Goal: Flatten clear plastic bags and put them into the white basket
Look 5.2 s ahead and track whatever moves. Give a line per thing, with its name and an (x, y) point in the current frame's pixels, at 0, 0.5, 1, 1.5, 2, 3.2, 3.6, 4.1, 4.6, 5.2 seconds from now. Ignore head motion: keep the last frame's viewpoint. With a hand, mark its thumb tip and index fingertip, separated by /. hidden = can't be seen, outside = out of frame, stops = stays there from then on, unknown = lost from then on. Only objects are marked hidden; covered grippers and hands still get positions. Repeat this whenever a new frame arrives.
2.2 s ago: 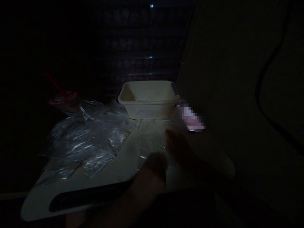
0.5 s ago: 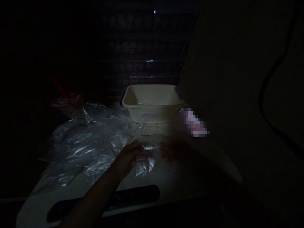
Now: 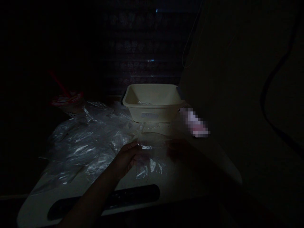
clear plastic bag: (153, 156) (153, 154) (156, 157) (158, 153) (152, 150) (155, 152) stops
left hand: (144, 150)/(145, 147) (142, 149)/(143, 147) (138, 152)/(140, 156) (143, 150)/(148, 139) (148, 157)/(149, 143) (149, 158)/(148, 142) unknown
right hand: (168, 146)/(166, 148) (170, 146)/(164, 143) (169, 148)/(168, 149) (171, 144)/(166, 141) (154, 154)/(150, 140) (158, 156)/(161, 141) (164, 152)/(166, 138) (167, 150)/(170, 137) (163, 143)/(159, 136) (159, 146)/(156, 141)

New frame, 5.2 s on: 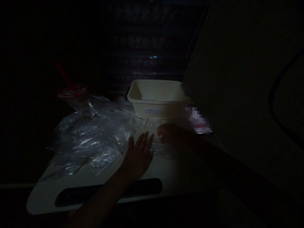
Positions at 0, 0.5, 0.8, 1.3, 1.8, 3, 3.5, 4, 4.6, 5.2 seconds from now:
clear plastic bag: (160, 148) (159, 147) (159, 148) (155, 148) (157, 148) (158, 149) (157, 150) (154, 133) (155, 137) (155, 137)
right hand: (162, 142)/(159, 137) (159, 143)/(158, 139) (156, 140)/(157, 141) (154, 146)/(150, 135) (160, 152)/(161, 137) (161, 141)/(156, 135) (160, 144)/(159, 143) (164, 125)/(161, 130) (157, 136)/(162, 141) (158, 134)/(163, 140)

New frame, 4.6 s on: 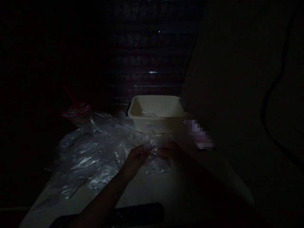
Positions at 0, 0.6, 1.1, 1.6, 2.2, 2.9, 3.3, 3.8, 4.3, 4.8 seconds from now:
left hand: (152, 151)/(154, 150) (149, 151)/(153, 150) (147, 153)/(150, 151) (148, 154)/(151, 155) (149, 158)/(151, 146) (151, 163)/(151, 148) (151, 163)/(151, 148) (151, 161)/(151, 148) (151, 160)/(150, 145) (149, 153)/(148, 146)
right hand: (158, 152)/(163, 158) (159, 150)/(164, 156) (161, 150)/(159, 152) unknown

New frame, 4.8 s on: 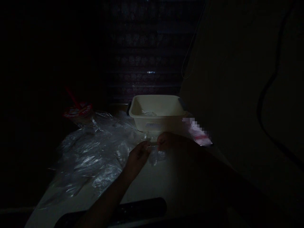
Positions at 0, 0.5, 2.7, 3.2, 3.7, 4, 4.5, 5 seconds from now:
clear plastic bag: (156, 154) (152, 150) (150, 114) stops
left hand: (150, 151)/(149, 145) (144, 144)/(145, 146) (130, 115)/(133, 108) (131, 115)/(134, 108) (131, 115)/(134, 108) (130, 110)/(132, 105) (117, 142)/(125, 133) (125, 135)/(128, 132)
right hand: (158, 150)/(158, 149) (157, 144)/(157, 147) (149, 110)/(149, 108) unknown

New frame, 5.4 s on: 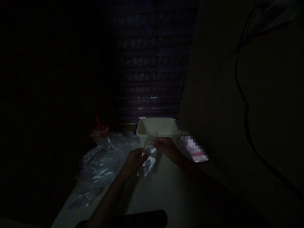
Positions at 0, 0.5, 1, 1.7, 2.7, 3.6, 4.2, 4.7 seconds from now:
clear plastic bag: (149, 156) (152, 162) (152, 172) (154, 164) (162, 168) (160, 163) (162, 162) (162, 177)
left hand: (148, 154)/(149, 155) (149, 157)/(145, 160) unknown
right hand: (152, 142)/(154, 148) (156, 158)/(156, 160) (162, 158)/(163, 158) (168, 164)/(166, 153) (166, 148)/(165, 151) (172, 143)/(171, 145) (186, 179)/(176, 168) (193, 180)/(185, 176)

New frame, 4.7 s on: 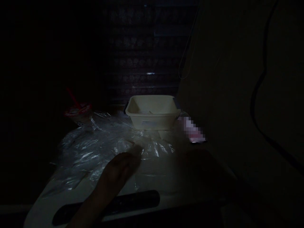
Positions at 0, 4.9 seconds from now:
clear plastic bag: (156, 158) (153, 172)
left hand: (131, 166)/(139, 159) (130, 216)/(136, 198)
right hand: (189, 160)/(180, 156) (151, 152)/(150, 152)

